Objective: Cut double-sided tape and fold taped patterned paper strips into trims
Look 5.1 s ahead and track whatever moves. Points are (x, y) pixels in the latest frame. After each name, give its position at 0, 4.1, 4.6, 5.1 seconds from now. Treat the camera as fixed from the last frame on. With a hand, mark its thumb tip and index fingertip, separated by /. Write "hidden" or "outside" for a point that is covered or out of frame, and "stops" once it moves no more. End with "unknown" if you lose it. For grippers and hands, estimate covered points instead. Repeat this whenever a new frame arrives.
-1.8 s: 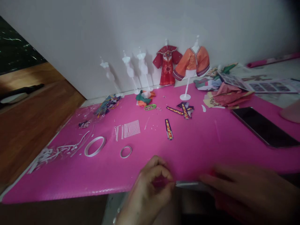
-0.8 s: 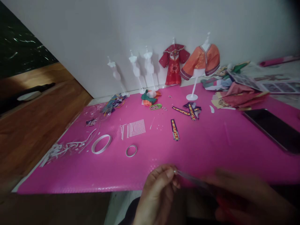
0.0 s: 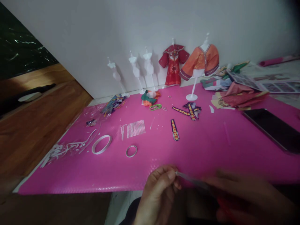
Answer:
red-handled scissors: (215, 194) hidden hidden (250, 139)
tiny white adhesive pearl: (176, 173) (174, 172) (174, 166) (179, 161)
left hand: (174, 170)/(177, 173) (174, 174)/(173, 180) (174, 179)/(174, 170) (175, 170)/(177, 165)

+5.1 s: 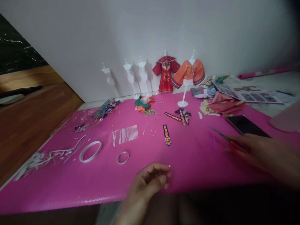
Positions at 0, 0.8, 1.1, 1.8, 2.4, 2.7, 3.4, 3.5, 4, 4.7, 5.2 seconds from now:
red-handled scissors: (232, 143) (213, 137) stops
yellow and red patterned strip with dark border: (167, 135) (167, 135) (167, 135) (167, 135) (167, 135) (166, 136) (161, 140) stops
tiny white adhesive pearl: (170, 166) (186, 171) (185, 171) (172, 130) hidden hidden (167, 130) (167, 136) (166, 142) hidden hidden
left hand: (166, 175)/(168, 170) (187, 186)/(184, 175) (185, 189)/(182, 176) (170, 163)/(169, 155) (158, 139)/(160, 134) (165, 139)/(163, 130) (161, 135)/(161, 138) (161, 136)/(161, 136) (162, 137)/(161, 135) (163, 139)/(162, 136) (163, 140)/(163, 137)
right hand: (229, 147)/(227, 143) (197, 165)/(202, 173) (187, 169)/(191, 174) (174, 128)/(174, 133) (162, 121)/(163, 119) (164, 123)/(164, 118) (167, 129)/(170, 132) (167, 136)/(171, 139) (167, 142)/(169, 146) stops

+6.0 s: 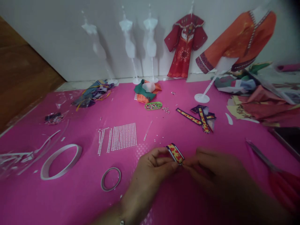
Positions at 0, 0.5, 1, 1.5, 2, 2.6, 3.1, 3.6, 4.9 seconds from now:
yellow and red patterned strip with dark border: (176, 154) (175, 153) (176, 156) (176, 159) (176, 158) (176, 159) (176, 160) (173, 157) (183, 181)
left hand: (183, 164)/(178, 153) (184, 165)/(177, 153) (183, 167)/(176, 155) (186, 175)/(181, 158) (190, 175)/(180, 158) (190, 174)/(179, 157) (181, 161)/(176, 162) (182, 161)/(174, 158) (194, 183)/(178, 185)
right hand: (188, 164)/(186, 170) (188, 165)/(184, 174) (184, 160)/(188, 167) (183, 164)/(186, 171) (182, 163)/(185, 172) (182, 167)/(186, 174) (183, 161)/(187, 171) (179, 166)/(183, 169) (191, 184)/(189, 184)

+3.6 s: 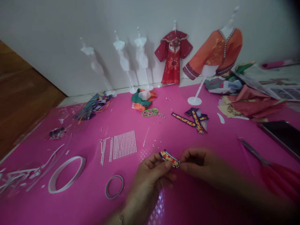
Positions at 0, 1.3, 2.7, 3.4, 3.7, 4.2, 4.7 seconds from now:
yellow and red patterned strip with dark border: (170, 159) (181, 181) (178, 179) (177, 178) (177, 179) (178, 179) (178, 181)
left hand: (177, 163)/(171, 160) (188, 181)/(175, 185) (184, 180)/(178, 184) (183, 180)/(178, 184) (181, 180)/(177, 185) (184, 182)/(177, 185) (184, 185)/(177, 188)
right hand: (176, 167)/(180, 170) (188, 183)/(187, 184) (185, 180)/(185, 181) (184, 179)/(185, 180) (185, 180)/(185, 181) (184, 183)/(186, 182) (184, 184)/(184, 184)

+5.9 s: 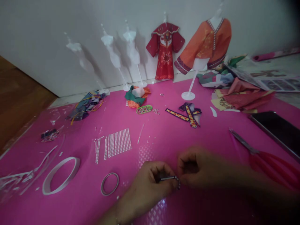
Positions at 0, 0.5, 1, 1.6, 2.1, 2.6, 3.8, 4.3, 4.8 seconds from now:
yellow and red patterned strip with dark border: (172, 179) (174, 179) (175, 178) (175, 176) (172, 153) (168, 155) (169, 158) stops
left hand: (179, 184)/(174, 185) (181, 181)/(173, 185) (182, 179)/(173, 184) (171, 168)/(172, 161) (168, 161)/(166, 168) (174, 163)/(166, 171) (171, 169)/(166, 173) (172, 169)/(167, 174) (172, 169)/(167, 175)
right hand: (182, 182)/(180, 182) (181, 182)/(181, 181) (175, 174)/(180, 175) (175, 178)/(182, 179) (170, 153)/(175, 158) (167, 160)/(173, 165) (167, 167)/(173, 167) stops

